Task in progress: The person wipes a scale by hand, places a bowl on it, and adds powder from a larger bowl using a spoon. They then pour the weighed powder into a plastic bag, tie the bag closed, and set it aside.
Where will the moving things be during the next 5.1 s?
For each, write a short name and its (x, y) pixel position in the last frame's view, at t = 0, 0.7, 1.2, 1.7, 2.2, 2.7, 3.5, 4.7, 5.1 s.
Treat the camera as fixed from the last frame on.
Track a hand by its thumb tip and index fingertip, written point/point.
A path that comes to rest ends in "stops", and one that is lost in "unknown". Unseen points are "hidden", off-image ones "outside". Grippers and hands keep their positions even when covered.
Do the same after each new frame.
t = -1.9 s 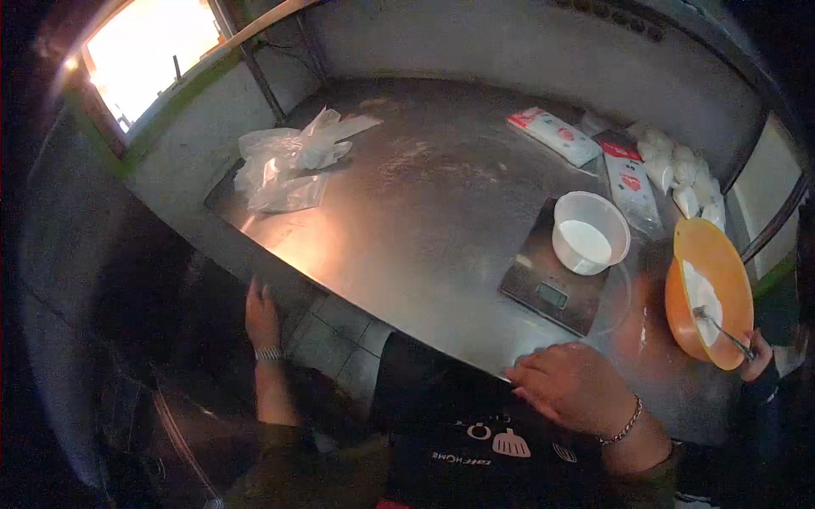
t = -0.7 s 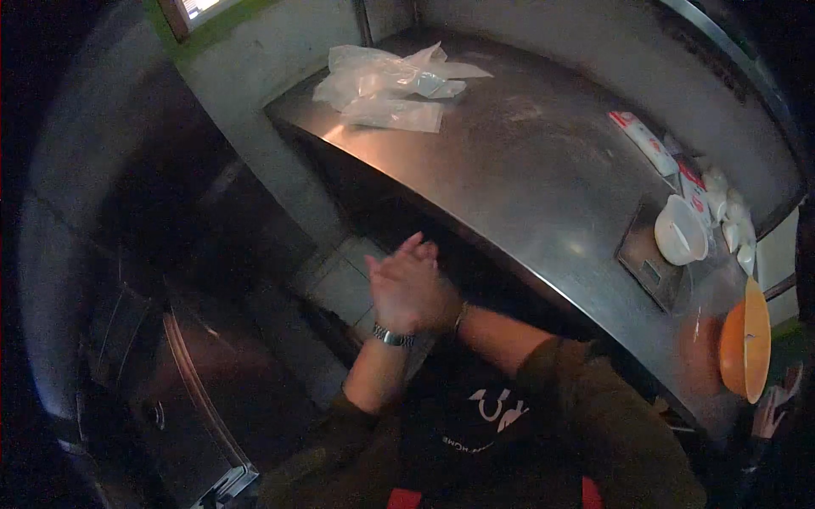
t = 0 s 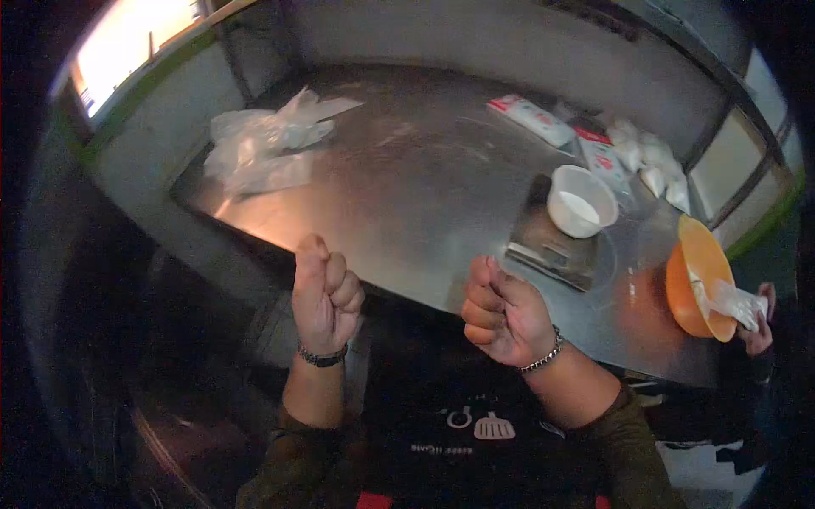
digital kitchen scale: (558, 238) (558, 238) (550, 240) (535, 236) (523, 239) stops
small translucent plastic bowl of white powder: (582, 202) (582, 202) (567, 204) (553, 199) (536, 199) (538, 196) stops
left hand: (302, 251)/(317, 252) (520, 287)/(535, 233) (528, 334)/(521, 260) (518, 311)/(503, 256) (495, 295)/(485, 262) (487, 91)/(472, 101) (444, 111)/(432, 122) (480, 129)/(477, 126) (499, 195)/(505, 177)
right hand: (498, 251)/(492, 283) (601, 280)/(597, 260) (572, 307)/(589, 264) (563, 306)/(574, 261) (567, 301)/(565, 260) (581, 292)/(589, 286) (596, 311)/(606, 304) (587, 314)/(596, 309) (584, 311)/(593, 305)

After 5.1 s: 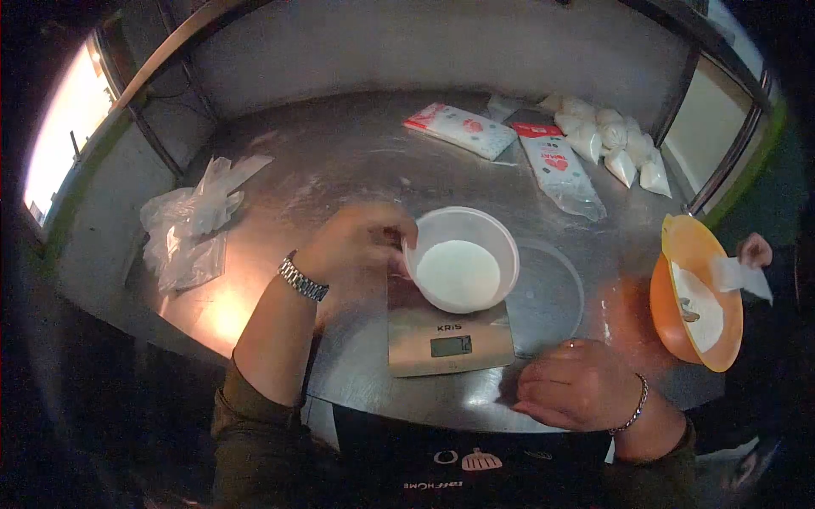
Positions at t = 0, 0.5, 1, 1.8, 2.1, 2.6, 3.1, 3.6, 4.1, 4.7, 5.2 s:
small translucent plastic bowl of white powder: (461, 260) (458, 239) stops
left hand: (402, 266)/(406, 239) (398, 245)/(399, 226) (382, 231)/(394, 208) (342, 185)/(339, 182) (341, 188)/(333, 184) (338, 190)/(330, 187) (339, 193)/(330, 188) (347, 197)/(333, 190) (359, 195)/(352, 187) (365, 199)/(362, 190) (367, 200)/(364, 191)
right hand: (524, 405)/(536, 395) (526, 403)/(532, 392) (533, 401)/(537, 391) (539, 397)/(538, 386) (541, 393)/(535, 381) (536, 400)/(533, 391) (540, 395)/(532, 384) (540, 395)/(535, 386) (540, 404)/(538, 389) (541, 407)/(546, 395) (544, 392)/(541, 385)

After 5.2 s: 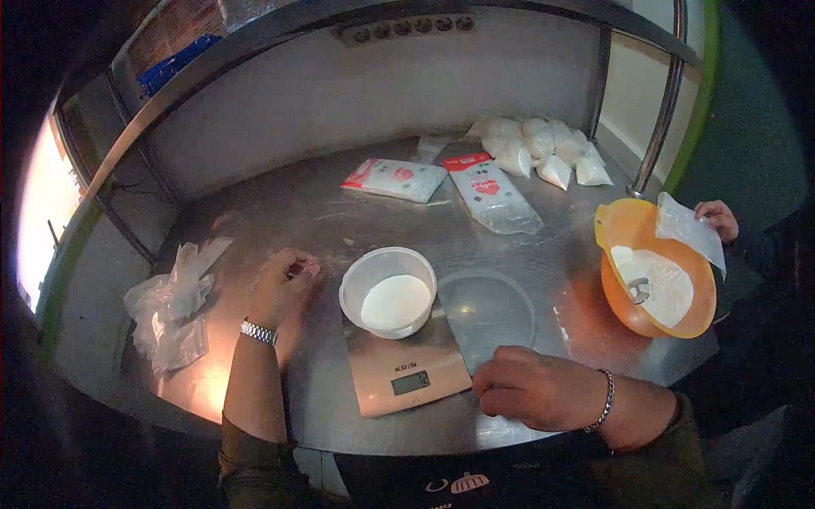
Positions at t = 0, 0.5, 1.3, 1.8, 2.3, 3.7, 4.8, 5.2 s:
left hand: (314, 268)/(311, 260) (314, 269)/(313, 261) (312, 267)/(312, 261) (255, 250)/(258, 250) (259, 250)/(263, 255) (270, 253)/(272, 257) stops

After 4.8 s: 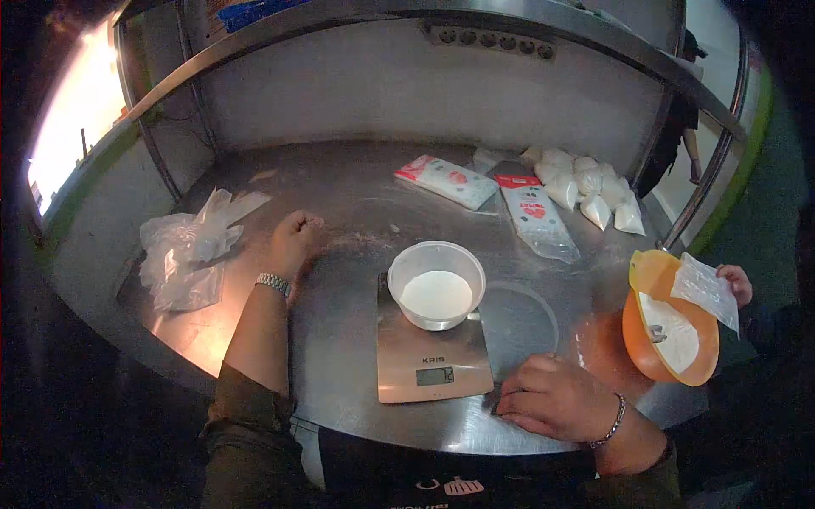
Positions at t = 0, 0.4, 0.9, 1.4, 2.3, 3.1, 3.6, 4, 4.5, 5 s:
left hand: (318, 218)/(320, 223) (317, 220)/(319, 225) (317, 223)/(321, 226) (341, 232)/(340, 231) (342, 232)/(342, 232) (340, 234)/(342, 233) (343, 233)/(343, 234) (343, 232)/(342, 233) (343, 232)/(343, 234) (345, 218)/(329, 172)
right hand: (513, 416)/(506, 405) (512, 417)/(503, 405) (513, 418)/(502, 408) (526, 399)/(519, 391) (525, 408)/(516, 399) (523, 409)/(514, 402) (523, 410)/(511, 402) (522, 411)/(513, 401) (519, 412)/(513, 404) (517, 408)/(509, 373)

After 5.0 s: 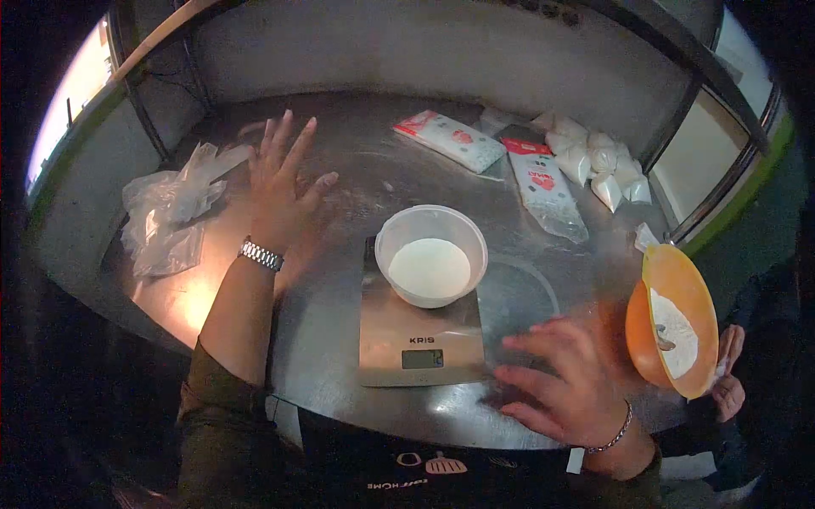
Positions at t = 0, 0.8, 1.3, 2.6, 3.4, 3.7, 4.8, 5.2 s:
left hand: (332, 174)/(317, 123) (350, 189)/(330, 125) (412, 244)/(353, 111) (496, 383)/(411, 347) (462, 342)/(410, 325) (437, 351)/(394, 332) (464, 375)/(417, 358) (529, 364)/(474, 375)
right hand: (511, 407)/(506, 371) (500, 426)/(503, 332) (379, 460)/(381, 332) (277, 457)/(270, 395) (270, 464)/(262, 421) (274, 453)/(270, 403) (295, 457)/(292, 398) (304, 460)/(307, 399)

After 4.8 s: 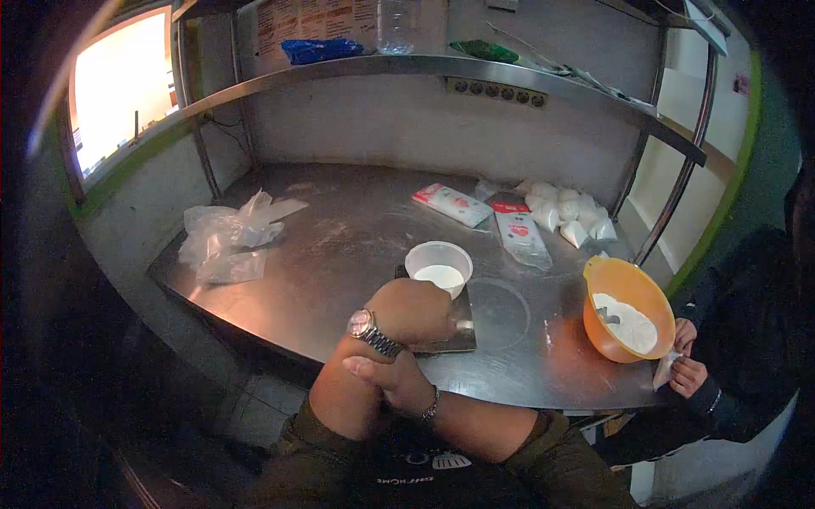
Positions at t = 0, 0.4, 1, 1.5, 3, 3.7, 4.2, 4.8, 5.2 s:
left hand: (456, 319)/(428, 315) (476, 273)/(453, 280) (491, 112)/(437, 61) (538, 208)/(521, 200) (485, 348)/(454, 341) (516, 331)/(498, 329) (521, 351)/(497, 346) (467, 358)/(453, 350) (476, 347)/(458, 339)
right hand: (350, 361)/(347, 339) (362, 347)/(365, 321) (368, 243)/(362, 235) (374, 350)/(369, 303) (378, 392)/(370, 357) (383, 391)/(375, 361) (388, 395)/(376, 359) (396, 379)/(375, 370) (387, 384)/(379, 370)

